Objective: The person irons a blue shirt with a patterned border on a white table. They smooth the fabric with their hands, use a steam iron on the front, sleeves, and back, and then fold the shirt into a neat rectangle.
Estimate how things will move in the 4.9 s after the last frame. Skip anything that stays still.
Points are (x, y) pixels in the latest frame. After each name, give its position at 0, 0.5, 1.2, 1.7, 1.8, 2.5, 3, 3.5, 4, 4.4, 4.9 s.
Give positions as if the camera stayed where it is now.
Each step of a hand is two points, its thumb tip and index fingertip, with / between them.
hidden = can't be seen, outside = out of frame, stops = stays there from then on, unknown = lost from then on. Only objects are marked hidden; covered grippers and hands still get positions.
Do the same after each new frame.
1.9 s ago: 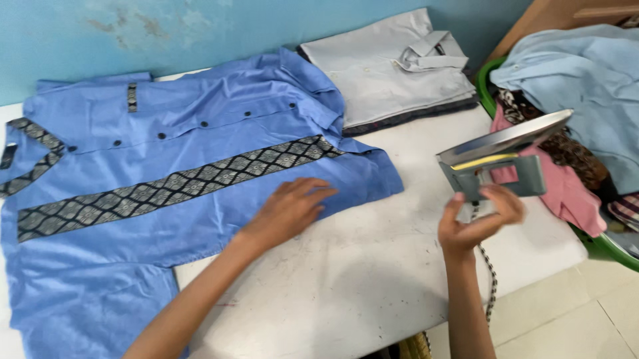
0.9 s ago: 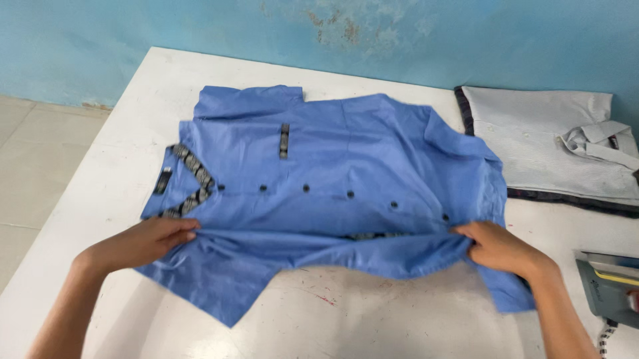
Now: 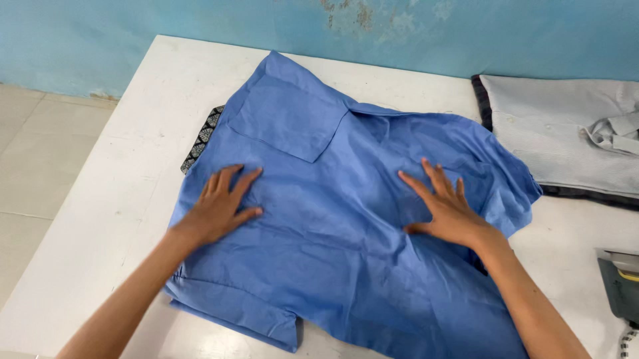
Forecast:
blue shirt with patterned border: (344, 224) (324, 288) (331, 278) (326, 269) (327, 272) (310, 307) (326, 302) (330, 305) (330, 305) (330, 305) (326, 301)
left hand: (260, 204)/(258, 168) (231, 279)/(237, 239) (268, 242)/(257, 236) (278, 173)/(273, 140) (270, 190)/(258, 156) (295, 249)/(298, 214) (349, 243)/(357, 212) (349, 250)/(361, 214) (367, 258)/(377, 221) (305, 248)/(314, 213) (262, 175)/(268, 157)
right hand: (404, 233)/(401, 174) (404, 288)/(392, 237) (408, 194)/(411, 172) (397, 207)/(411, 172) (394, 215)/(407, 180) (485, 251)/(530, 234) (550, 234)/(563, 233) (481, 263)/(497, 228) (407, 259)/(415, 221) (454, 265)/(472, 230) (300, 190)/(291, 175)

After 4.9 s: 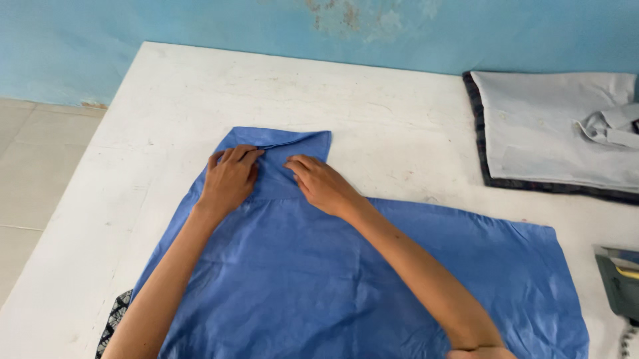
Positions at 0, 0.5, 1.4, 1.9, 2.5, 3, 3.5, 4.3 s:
blue shirt with patterned border: (329, 289) (326, 252) stops
gray clothes iron: (621, 279) (621, 279) (621, 279) outside (374, 94) (278, 146) (275, 143) (286, 132)
left hand: (258, 168)/(262, 150) (263, 158)/(259, 129) (518, 226)/(544, 196) (486, 197)/(506, 164) (206, 157)/(199, 128) (209, 178)/(193, 132) stops
right hand: (296, 181)/(287, 166) (296, 141)/(303, 111) outside outside (389, 84)/(426, 62) (252, 146)/(268, 122) (253, 145)/(267, 116) (264, 130)/(282, 105)

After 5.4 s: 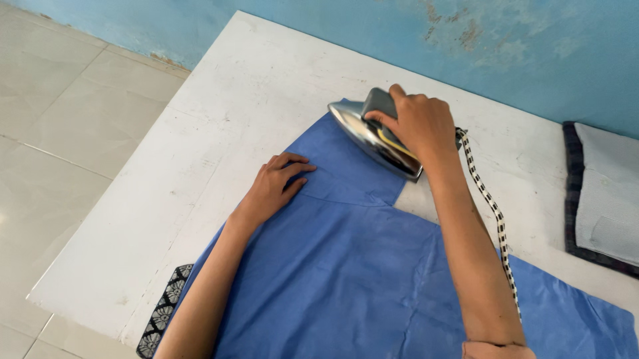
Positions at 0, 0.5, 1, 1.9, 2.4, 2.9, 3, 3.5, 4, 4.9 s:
gray clothes iron: (382, 135) (385, 140) (388, 165) (329, 217) (354, 212) (309, 245) (303, 258) (307, 265) (298, 288) (371, 254)
left hand: (306, 180)/(312, 168) (306, 183)/(314, 169) (275, 176)/(279, 156) (267, 166)/(267, 152) (271, 173)/(276, 163) (266, 169)/(273, 165) stops
right hand: (364, 118)/(396, 103) (367, 122)/(403, 115) (374, 154)/(410, 138) (304, 213)/(335, 192) (330, 213)/(361, 190) (284, 252)/(318, 226) (280, 274)/(310, 242) (284, 276)/(313, 247) (276, 315)/(303, 279) (353, 248)/(388, 236)

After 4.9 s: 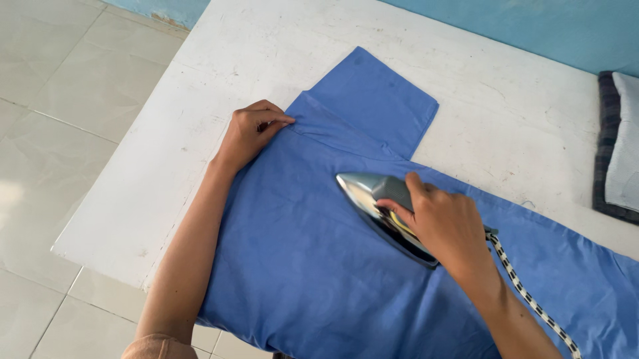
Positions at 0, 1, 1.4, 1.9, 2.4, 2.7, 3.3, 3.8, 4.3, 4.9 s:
gray clothes iron: (397, 211) (434, 194) (436, 213) (414, 229) (365, 228) (387, 252) (374, 280) (385, 272) (434, 292) (474, 306)
left hand: (285, 123)/(292, 120) (340, 150)/(349, 133) (346, 149)/(359, 124) (345, 149)/(359, 125) (345, 148)/(359, 125) (344, 149)/(358, 126) (342, 148)/(355, 126) (341, 186)/(354, 160) (338, 183)/(353, 159) (339, 181)/(353, 159)
right hand: (379, 206)/(415, 192) (419, 182)/(455, 168) (419, 211)/(447, 187) (393, 229)/(421, 202) (342, 239)/(365, 204) (363, 270)/(396, 244) (353, 303)/(385, 274) (362, 282)/(394, 259) (414, 302)/(443, 273) (459, 307)/(495, 288)

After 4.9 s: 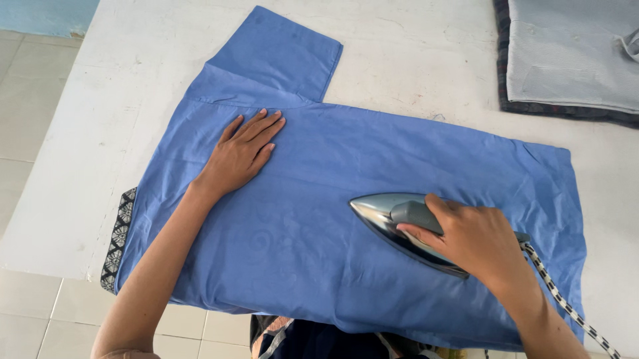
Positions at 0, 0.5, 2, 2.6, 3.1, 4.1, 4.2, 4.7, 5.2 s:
gray clothes iron: (417, 227) (376, 197) (436, 160) (428, 160) (430, 177) (417, 218) (432, 221) (427, 235) (468, 216)
left hand: (273, 145)/(282, 120) (305, 138)/(309, 109) (342, 141)/(348, 113) (334, 135)/(347, 113) (334, 132)/(346, 110) (335, 155)/(348, 129) (333, 156)/(347, 130) (330, 154)/(344, 128) (368, 155)/(383, 128)
right hand: (403, 231)/(434, 207) (354, 191)/(384, 170) (418, 147)/(452, 129) (407, 146)/(439, 124) (406, 175)/(433, 149) (396, 238)/(420, 205) (409, 237)/(436, 206) (404, 257)/(431, 228) (449, 218)/(480, 192)

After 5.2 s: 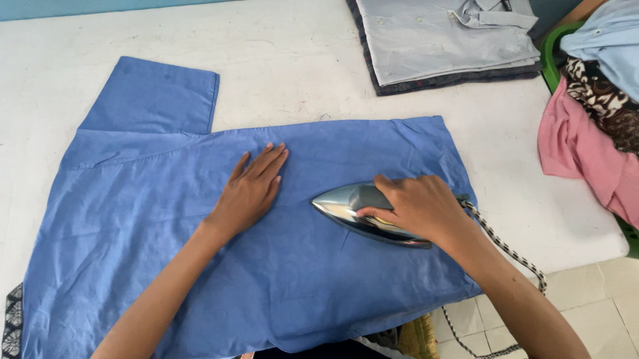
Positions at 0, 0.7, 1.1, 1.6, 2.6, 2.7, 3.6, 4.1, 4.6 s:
gray clothes iron: (377, 211) (372, 178) (405, 159) (439, 161) (393, 189) (400, 186) (382, 221) (399, 213) (439, 213)
left hand: (277, 179)/(283, 151) (286, 172)/(285, 138) (308, 164)/(305, 129) (326, 158)/(325, 122) (310, 147)/(319, 122) (311, 147)/(319, 122) (317, 185)/(329, 157) stops
right hand: (361, 219)/(383, 187) (354, 172)/(381, 148) (388, 146)/(418, 130) (423, 140)/(455, 134) (371, 185)/(397, 160) (378, 180)/(404, 154) (364, 234)/(385, 200) (379, 225)/(405, 194) (420, 214)/(448, 188)

